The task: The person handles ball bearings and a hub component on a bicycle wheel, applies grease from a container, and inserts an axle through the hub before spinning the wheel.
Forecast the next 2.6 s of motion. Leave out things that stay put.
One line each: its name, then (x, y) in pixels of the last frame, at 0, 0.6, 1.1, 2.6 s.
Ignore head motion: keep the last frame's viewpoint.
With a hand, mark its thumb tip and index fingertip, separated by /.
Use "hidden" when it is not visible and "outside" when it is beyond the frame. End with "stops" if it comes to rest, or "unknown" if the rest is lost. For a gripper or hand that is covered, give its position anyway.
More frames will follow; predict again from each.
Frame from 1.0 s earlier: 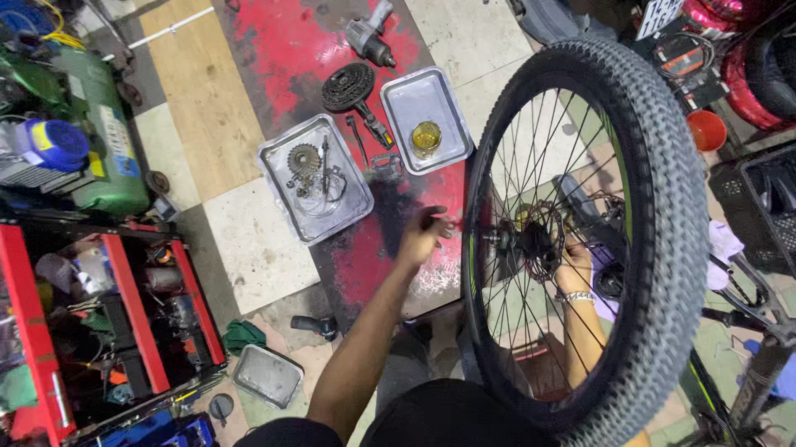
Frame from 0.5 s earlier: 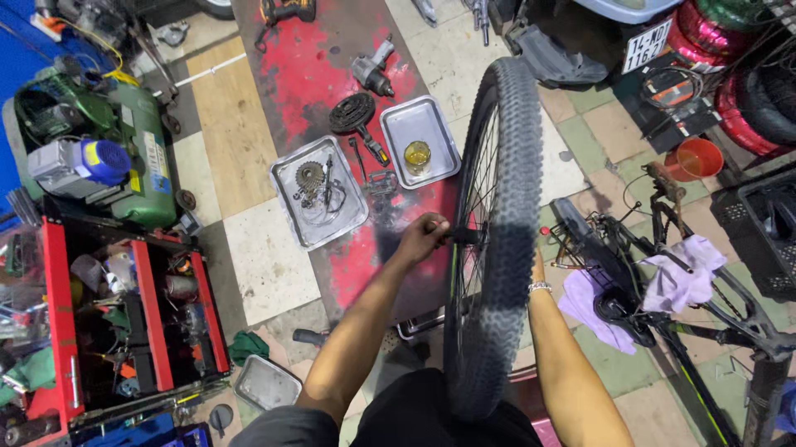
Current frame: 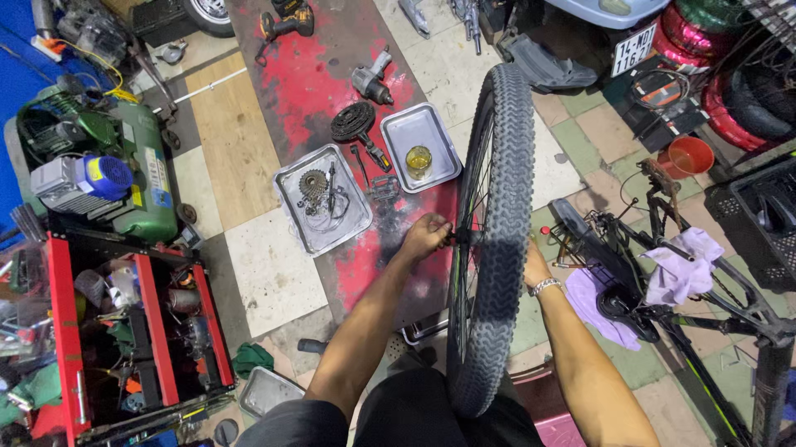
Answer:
right hand: (504, 250)/(501, 238) (503, 233)/(504, 244) (504, 234)/(504, 242) (501, 242)/(502, 234)

